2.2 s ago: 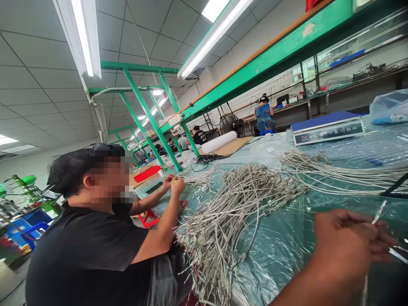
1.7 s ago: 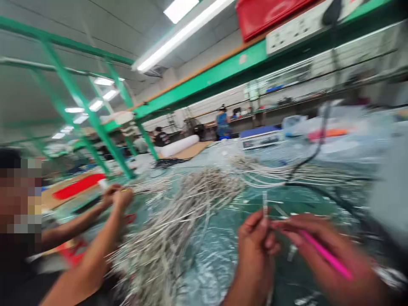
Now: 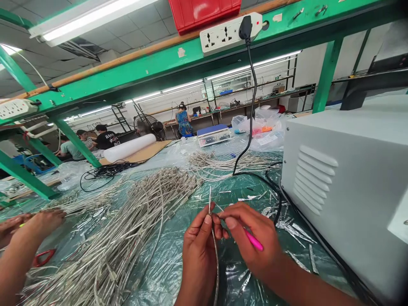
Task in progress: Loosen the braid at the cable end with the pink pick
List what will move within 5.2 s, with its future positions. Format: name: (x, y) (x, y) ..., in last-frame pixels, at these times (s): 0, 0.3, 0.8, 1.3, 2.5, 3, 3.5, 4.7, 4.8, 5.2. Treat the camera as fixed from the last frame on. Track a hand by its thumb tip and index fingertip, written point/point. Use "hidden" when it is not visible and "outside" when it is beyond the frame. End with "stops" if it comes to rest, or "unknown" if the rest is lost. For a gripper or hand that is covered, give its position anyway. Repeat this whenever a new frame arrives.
silver braided cable: (215, 242) (214, 244) (214, 244) (215, 246) (210, 244) (209, 242) (210, 243) (216, 247) (218, 249) (218, 255)
pink pick with metal tip: (246, 234) (246, 237) (246, 235) (245, 233) (236, 237) (241, 235) (238, 237) (243, 218) (243, 219) (240, 225)
left hand: (213, 216)/(213, 205) (211, 215)/(211, 204) (213, 216)/(212, 204) (211, 215)/(213, 206) (210, 216)/(209, 206) (206, 216)/(207, 206) (209, 217)/(208, 206) (216, 219)/(215, 219) (216, 217)/(216, 218) (215, 217)/(212, 218)
right hand: (230, 219)/(223, 222) (228, 226)/(223, 236) (227, 222)/(216, 231) (228, 220)/(217, 227) (221, 228)/(207, 227) (225, 220)/(215, 215) (222, 227)/(211, 230) (225, 207)/(217, 203) (225, 206)/(217, 202) (222, 215)/(214, 205)

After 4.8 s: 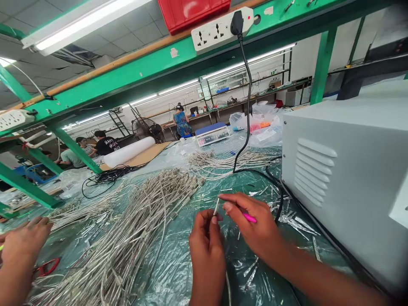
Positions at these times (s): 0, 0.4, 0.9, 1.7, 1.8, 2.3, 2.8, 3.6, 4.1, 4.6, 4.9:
silver braided cable: (221, 247) (222, 252) (227, 256) (225, 251) (224, 245) (220, 255) (219, 251) (219, 251) (219, 255) (213, 254) (213, 252)
pink pick with metal tip: (244, 215) (242, 222) (240, 221) (237, 212) (244, 206) (252, 205) (276, 230) (264, 235) (264, 229) (253, 203) (233, 216)
left hand: (217, 215)/(218, 217) (217, 215)/(214, 217) (209, 214)/(209, 220) (215, 220)/(214, 204) (221, 220)/(220, 209) (222, 223)/(228, 222) (217, 223)/(223, 221) (217, 222)/(223, 223) (222, 224)/(227, 224) (210, 223)/(220, 226) (209, 222)/(221, 225)
right hand: (226, 204)/(218, 200) (223, 213)/(215, 204) (225, 208)/(217, 201) (220, 211)/(221, 215) (226, 202)/(228, 209) (232, 196)/(237, 208) (262, 210)/(248, 223) (245, 221)/(238, 235) (245, 211)/(237, 224) (236, 192)/(235, 202) (222, 219)/(217, 215)

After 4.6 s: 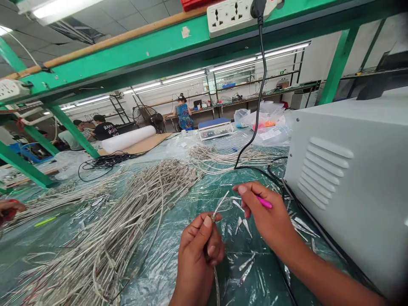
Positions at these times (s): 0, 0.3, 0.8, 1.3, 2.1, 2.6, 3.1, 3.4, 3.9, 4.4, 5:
silver braided cable: (212, 247) (212, 244) (216, 245) (214, 244) (218, 245) (214, 239) (215, 246) (215, 245) (218, 243) (225, 247) (218, 252)
pink pick with metal tip: (257, 199) (234, 210) (240, 211) (231, 202) (235, 214) (232, 204) (228, 209) (237, 223) (249, 202) (243, 207) (235, 217)
left hand: (211, 215)/(221, 219) (210, 214)/(221, 218) (214, 214)/(225, 225) (213, 216)/(224, 228) (215, 224)/(225, 237) (212, 215)/(221, 227) (208, 219)/(216, 226) (210, 219)/(219, 222) (208, 217)/(221, 226) (217, 218)/(225, 236) (208, 217)/(218, 242)
right hand: (241, 186)/(238, 197) (223, 212)/(218, 208) (222, 208)/(221, 215) (232, 198)/(222, 200) (225, 217)/(224, 220) (224, 206)/(217, 193) (220, 211)/(222, 222) (227, 208)/(229, 222) (244, 184)/(235, 197) (222, 207)/(224, 218) (218, 214)/(217, 227)

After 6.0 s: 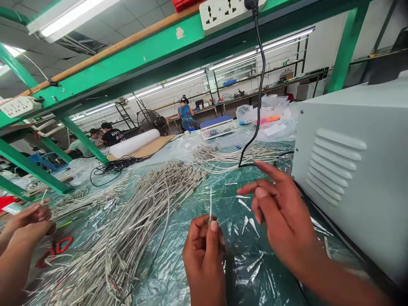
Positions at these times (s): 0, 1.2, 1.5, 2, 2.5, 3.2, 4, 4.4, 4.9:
silver braided cable: (217, 245) (220, 250) (221, 250) (225, 252) (224, 249) (223, 250) (223, 253) (222, 252) (219, 253)
pink pick with metal tip: (260, 201) (239, 214) (245, 218) (240, 223) (244, 213) (260, 225) (241, 224) (241, 222) (244, 221)
left hand: (214, 220)/(214, 222) (221, 219)/(214, 231) (224, 218)/(217, 230) (229, 224)/(225, 231) (226, 220)/(224, 229) (219, 217)/(230, 240) (218, 225)/(223, 235) (214, 221)/(220, 240) (210, 219)/(219, 244)
right hand: (260, 188)/(254, 168) (233, 212)/(224, 211) (229, 213)/(223, 204) (228, 217)/(220, 211) (229, 208)/(230, 218) (240, 212)/(236, 215) (226, 223)/(230, 233) (223, 229)/(232, 237) (220, 232)/(230, 237)

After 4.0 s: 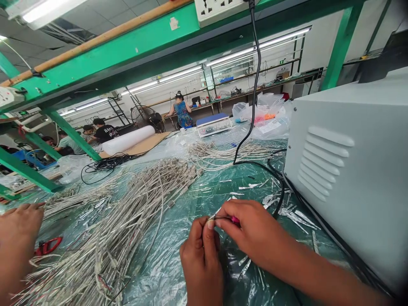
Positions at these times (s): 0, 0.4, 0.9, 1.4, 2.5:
silver braided cable: (215, 249) (214, 248) (211, 249) (204, 254) (205, 248)
pink pick with metal tip: (234, 220) (233, 218) (236, 217) (234, 221) (246, 205)
left hand: (211, 221)/(216, 232) (207, 217)/(212, 237) (203, 216)/(212, 240) (193, 214)/(208, 233) (194, 214)/(208, 230)
right hand: (219, 219)/(223, 229) (216, 225)/(224, 233) (212, 228)/(222, 233) (211, 226)/(220, 241) (221, 204)/(219, 200)

